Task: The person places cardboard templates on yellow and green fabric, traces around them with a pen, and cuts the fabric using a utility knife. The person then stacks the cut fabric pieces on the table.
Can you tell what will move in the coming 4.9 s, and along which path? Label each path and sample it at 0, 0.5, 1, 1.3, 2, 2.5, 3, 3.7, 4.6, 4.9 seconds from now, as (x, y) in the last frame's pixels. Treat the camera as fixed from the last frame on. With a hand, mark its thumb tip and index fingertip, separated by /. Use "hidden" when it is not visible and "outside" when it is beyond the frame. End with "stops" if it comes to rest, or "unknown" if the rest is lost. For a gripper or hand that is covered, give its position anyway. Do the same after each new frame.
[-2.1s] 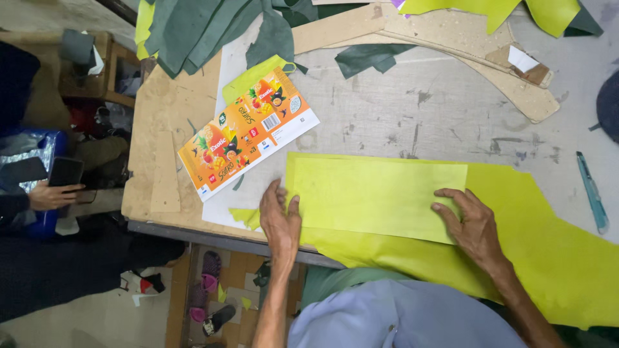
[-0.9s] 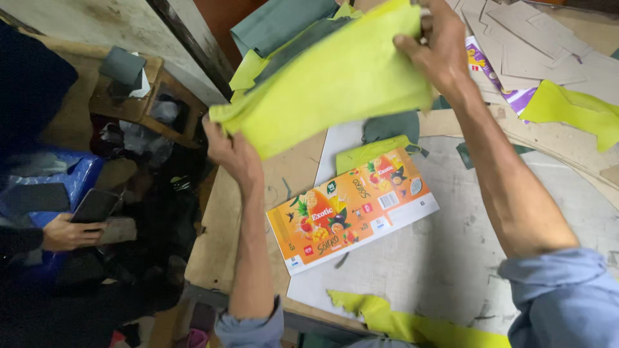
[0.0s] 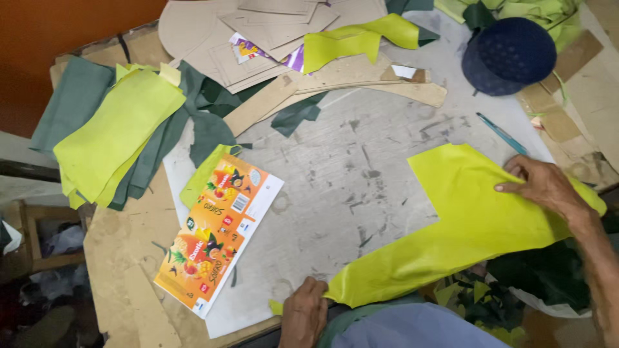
yellow rectangular fabric panel: (118, 130) (118, 130) (118, 130) (118, 130) (118, 130) (118, 130) (118, 130) (118, 130) (100, 132) (77, 156)
large yellow fabric remnant: (464, 222) (341, 196) (481, 24) (466, 44) stops
orange printed Solero cardboard: (220, 232) (220, 232) (220, 232) (220, 232) (208, 246) (140, 317) (149, 318) (140, 306) stops
small yellow fabric scrap: (201, 176) (201, 176) (201, 176) (201, 176) (201, 176) (197, 200) (315, 109) (333, 106) stops
long dark green fabric scrap: (208, 133) (208, 133) (208, 133) (208, 133) (208, 133) (195, 146) (290, 81) (298, 87) stops
stack of green and yellow fabric pieces: (140, 155) (140, 155) (140, 155) (140, 155) (140, 155) (140, 155) (140, 155) (149, 147) (126, 148) (112, 177)
large dark green fabric panel: (70, 102) (70, 102) (70, 102) (70, 102) (70, 102) (70, 102) (70, 102) (70, 102) (31, 94) outside
beige masking tape strip: (170, 73) (170, 73) (170, 73) (170, 73) (170, 73) (170, 73) (170, 73) (170, 73) (152, 65) (149, 84)
left hand: (322, 298)/(325, 287) (388, 222)/(381, 205) (348, 226)/(332, 207) (230, 248)/(213, 238) (218, 250)/(184, 230) (104, 319)/(93, 313) (123, 307)/(101, 302) (45, 162)/(14, 144) outside outside
right hand: (497, 191)/(509, 173) (436, 235)/(417, 200) (521, 65)/(510, 64) (551, 243)/(523, 247) (354, 336)/outside (215, 186)/(203, 148) (327, 98)/(320, 86) (152, 132)/(175, 124) (128, 121)/(138, 115) (120, 145)/(130, 143)

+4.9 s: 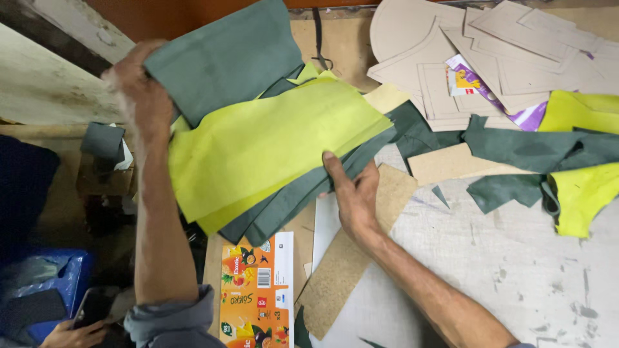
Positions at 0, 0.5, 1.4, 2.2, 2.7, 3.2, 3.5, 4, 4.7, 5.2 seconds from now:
yellow rectangular fabric panel: (276, 143) (531, 347) outside outside outside outside outside outside outside outside
stack of green and yellow fabric pieces: (295, 179) outside (504, 345) (506, 345) outside stops
large dark green fabric panel: (224, 60) (460, 227) (445, 254) (403, 222) stops
beige masking tape strip: (386, 97) outside outside outside outside outside outside outside outside outside
left hand: (159, 61)/(168, 40) (404, 258)/(410, 238) (398, 260)/(396, 248) (483, 342)/(468, 323) outside/(577, 342) outside outside outside outside outside
right hand: (330, 155)/(333, 153) outside outside outside outside outside outside outside outside outside

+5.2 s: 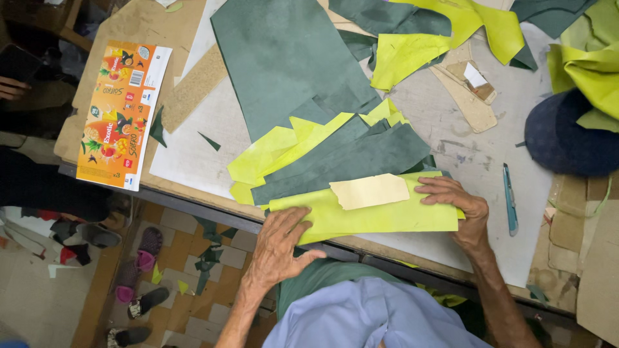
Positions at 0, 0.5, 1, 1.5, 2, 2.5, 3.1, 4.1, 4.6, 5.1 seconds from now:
yellow rectangular fabric panel: (363, 213) (368, 217) (397, 220) (359, 254) (349, 212) (349, 181) (352, 177) stops
beige masking tape strip: (369, 191) (368, 192) (373, 190) (49, 201) (98, 178) stops
left hand: (317, 252)/(308, 227) (348, 189)/(358, 180) (341, 175)/(349, 168) (283, 265)/(224, 207) (274, 225)/(272, 210) (309, 190)/(283, 158) (331, 191)/(318, 154) (330, 186)/(304, 155) (328, 181)/(319, 147) (323, 191)/(309, 154)
right hand: (421, 213)/(423, 201) (403, 219)/(402, 210) (414, 238)/(407, 233) (402, 272)/(394, 232) (418, 150)/(417, 126) (367, 209)/(376, 187) (346, 212)/(365, 184) stops

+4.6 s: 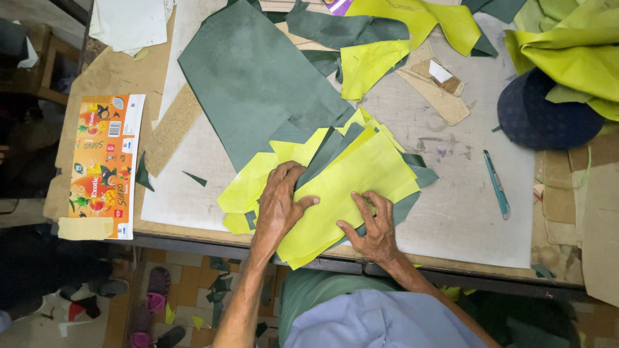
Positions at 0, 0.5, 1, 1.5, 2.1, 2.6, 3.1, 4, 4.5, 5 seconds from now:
yellow rectangular fabric panel: (343, 193) (343, 193) (343, 193) (343, 193) (343, 193) (343, 193) (340, 195) (414, 289) (370, 243) (370, 243)
stack of green and yellow fabric pieces: (329, 177) (329, 177) (329, 177) (329, 177) (329, 177) (334, 181) (339, 181) (425, 210) (411, 181) (408, 178)
dark green trapezoid fabric piece: hidden hidden hidden hidden hidden hidden hidden (448, 205) (420, 183) (412, 184)
left hand: (318, 201)/(303, 169) (315, 213)/(295, 177) (307, 207)/(282, 183) (305, 195)/(289, 180) (282, 140)/(269, 145) (299, 155)/(279, 156) (300, 184)/(295, 166) (416, 264)/(475, 243) (420, 261)/(418, 226) (365, 207)/(349, 200)
right hand: (340, 223)/(354, 193) (340, 223)/(355, 194) (343, 224)/(357, 195) (351, 227)/(356, 196) (364, 242)/(370, 216) (340, 234)/(342, 204) (341, 233)/(343, 204) (463, 221)/(445, 206) (541, 237)/(542, 224) (472, 214)/(485, 189)

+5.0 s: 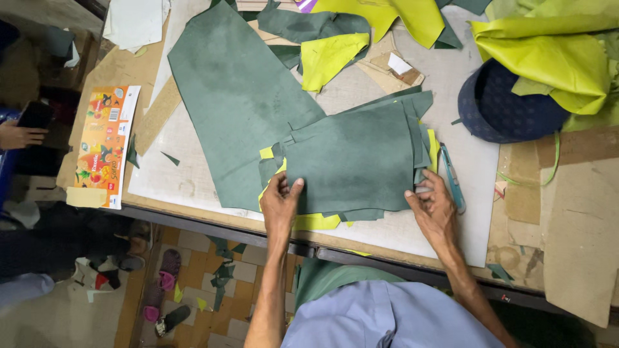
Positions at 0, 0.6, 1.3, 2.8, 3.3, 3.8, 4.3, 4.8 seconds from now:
dark green trapezoid fabric piece: (350, 162) (360, 162) (198, 194) (195, 156) (192, 148) stops
dark green fabric piece with curved edge: hidden hidden (364, 150) (364, 150) (364, 150) (361, 149) (372, 161) (294, 223)
left hand: (299, 181)/(289, 175) (335, 166)/(321, 157) (133, 189)/(127, 169) (135, 150)/(136, 141) (178, 148)/(177, 136) (315, 153)/(309, 125) (326, 181)/(336, 161) (204, 255)/(220, 240)
right hand: (408, 195)/(425, 171) (416, 193)/(425, 178) (219, 195)/(242, 163) (226, 181)/(232, 168) (272, 186)/(278, 176) (356, 186)/(378, 162) (383, 203)/(399, 180) (318, 212)/(326, 195)

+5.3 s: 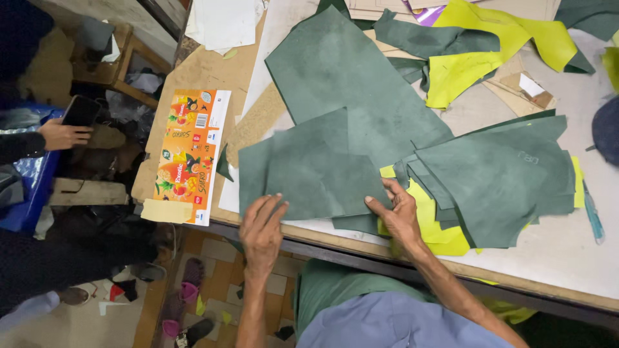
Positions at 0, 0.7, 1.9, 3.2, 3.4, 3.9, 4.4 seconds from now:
dark green fabric piece with curved edge: (324, 176) (317, 181) (374, 199) (374, 199) (374, 199) (374, 199) hidden
dark green fabric piece with white marking: (498, 179) (498, 179) (485, 178) (339, 156) (331, 164) (351, 169) (351, 169)
left hand: (276, 212)/(284, 203) (292, 216)/(287, 208) (497, 155)/(482, 129) (318, 160)/(305, 134) (318, 166)/(303, 141) (418, 115)/(402, 86) outside
right hand: (367, 199)/(372, 178) (375, 200)/(382, 184) (513, 229)/(525, 220) (423, 183)/(432, 158) (439, 193)/(447, 168) (593, 93)/(597, 67) outside

